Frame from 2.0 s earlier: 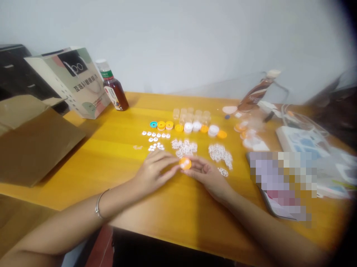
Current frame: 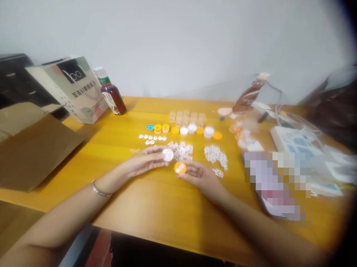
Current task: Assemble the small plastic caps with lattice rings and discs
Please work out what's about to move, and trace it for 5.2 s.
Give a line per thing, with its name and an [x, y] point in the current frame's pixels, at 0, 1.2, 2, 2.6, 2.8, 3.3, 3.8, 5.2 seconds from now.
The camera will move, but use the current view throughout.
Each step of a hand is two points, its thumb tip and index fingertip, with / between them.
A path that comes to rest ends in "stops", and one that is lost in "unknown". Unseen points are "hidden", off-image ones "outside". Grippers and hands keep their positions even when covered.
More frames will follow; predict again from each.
white plastic cap: [168, 155] [176, 171] [175, 172] [173, 179] [172, 180] [174, 187] stops
white lattice ring: [218, 173] [218, 173] [218, 173] [218, 173] [218, 173] [213, 170] [188, 167] [176, 167]
left hand: [165, 154]/[171, 149] [178, 178]/[182, 165] [177, 181]/[184, 168] [175, 185]/[178, 180] [174, 187]/[175, 182] [176, 196]/[175, 185] [178, 179]/[179, 167] [170, 150]/[172, 151]
right hand: [180, 175]/[179, 164] [178, 178]/[177, 166] [179, 177]/[178, 166] [187, 168]/[188, 170] [206, 156]/[210, 161] [214, 170]/[216, 172] [191, 167]/[194, 167] [177, 174]/[177, 162]

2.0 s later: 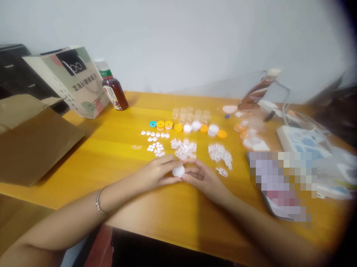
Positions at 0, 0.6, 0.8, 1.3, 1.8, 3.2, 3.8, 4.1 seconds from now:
white plastic cap: [178, 171] [176, 177] [175, 178] [177, 185] stops
white lattice ring: [221, 171] [221, 171] [221, 171] [217, 169] [193, 165] [180, 165] [177, 153] [181, 157]
left hand: [180, 180]/[188, 167] [178, 183]/[181, 178] [177, 186]/[178, 180] [179, 194]/[178, 184] [182, 178]/[183, 166] [173, 147]/[175, 149] [175, 149]/[173, 149] [172, 150]/[173, 140]
right hand: [183, 176]/[182, 164] [191, 166]/[192, 169] [211, 155]/[214, 160] [218, 169]/[220, 171] [196, 166]/[198, 165] [181, 173]/[181, 160] [179, 162]/[180, 159] [182, 164]/[184, 162]

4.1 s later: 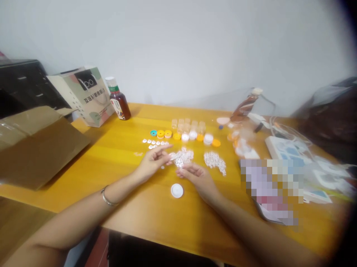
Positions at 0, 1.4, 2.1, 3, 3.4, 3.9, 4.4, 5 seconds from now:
white lattice ring: [179, 163] [176, 169] [177, 170] [178, 169] [180, 167] [180, 173] stops
white lattice piece: [172, 156] [175, 167] [177, 169] [178, 167] [178, 164] [177, 169] [175, 170] [176, 164]
left hand: [171, 157]/[172, 147] [175, 170]/[178, 164] [177, 173]/[180, 167] [174, 168]/[179, 163] [174, 165]/[178, 163] [173, 168]/[176, 167] [172, 170]/[175, 168] [175, 167]/[180, 162]
right hand: [180, 170]/[181, 168] [178, 176]/[179, 174] [179, 172]/[180, 177] [182, 171]/[184, 170] [186, 166]/[188, 165] stops

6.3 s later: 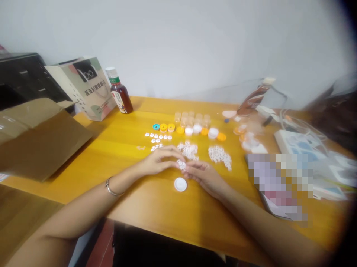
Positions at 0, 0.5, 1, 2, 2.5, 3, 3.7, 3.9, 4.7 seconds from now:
white plastic cap: [180, 184] [180, 184] [180, 184] [183, 170] [183, 169] [187, 161] [190, 160] [188, 161] [188, 165]
white lattice ring: [182, 166] [182, 163] [177, 159] [181, 165] [182, 166] hidden hidden hidden hidden
clear plastic cover: [178, 116] [178, 116] [178, 116] [178, 116] [178, 116] [178, 116] [178, 115] [184, 142] [185, 158]
left hand: [179, 165]/[185, 162] [181, 163]/[188, 156] [180, 157]/[179, 157] [183, 170]/[184, 170] [183, 167]/[183, 165] [175, 131]/[177, 126] [180, 115]/[180, 111] [183, 138]/[185, 130] [183, 161]/[184, 151]
right hand: [185, 168]/[184, 167] [185, 166]/[184, 169] [180, 184]/[182, 170] [181, 175]/[180, 170] [181, 174]/[181, 166] [184, 167]/[185, 159] [187, 167]/[186, 156] [185, 169]/[184, 157] [184, 170]/[180, 160]

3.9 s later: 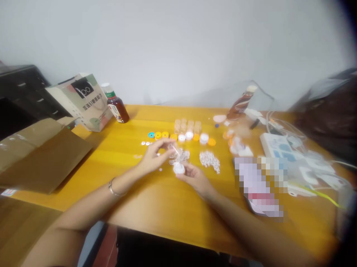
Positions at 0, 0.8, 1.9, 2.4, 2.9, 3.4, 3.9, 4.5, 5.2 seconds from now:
white plastic cap: [179, 169] [179, 172] [177, 176] [175, 178] [176, 176] [176, 176] [176, 177] [177, 179] [178, 173]
clear plastic cover: [175, 151] [177, 166] [176, 170] [176, 172] [176, 171] [176, 171] [176, 172] [177, 173] [177, 167]
left hand: [173, 149]/[175, 140] [174, 169]/[176, 160] [175, 171]/[176, 166] [173, 170]/[180, 165] [171, 169]/[176, 161] [171, 170]/[177, 162] [171, 171]/[177, 163] [174, 173]/[175, 169] [179, 175]/[180, 166]
right hand: [176, 176]/[176, 164] [175, 177]/[172, 168] [175, 179]/[175, 180] [175, 179]/[174, 181] [174, 179]/[174, 180] [174, 179]/[174, 180] [175, 180]/[174, 181] [174, 181]/[174, 181] [184, 172]/[177, 180]

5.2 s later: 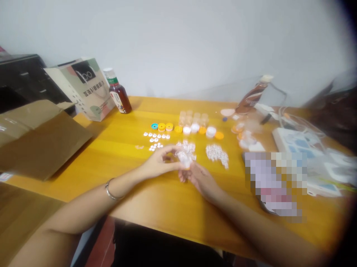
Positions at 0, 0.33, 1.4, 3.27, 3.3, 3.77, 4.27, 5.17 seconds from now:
small white disc: [146, 134] [146, 134] [146, 134] [146, 134] [146, 134] [146, 134] [146, 134] [177, 175]
left hand: [185, 165]/[186, 157] [188, 170]/[188, 162] [190, 169]/[186, 166] [190, 208]/[199, 178] [189, 208]/[199, 178] [188, 206]/[198, 179] [172, 163]/[179, 155] [176, 173]/[177, 174]

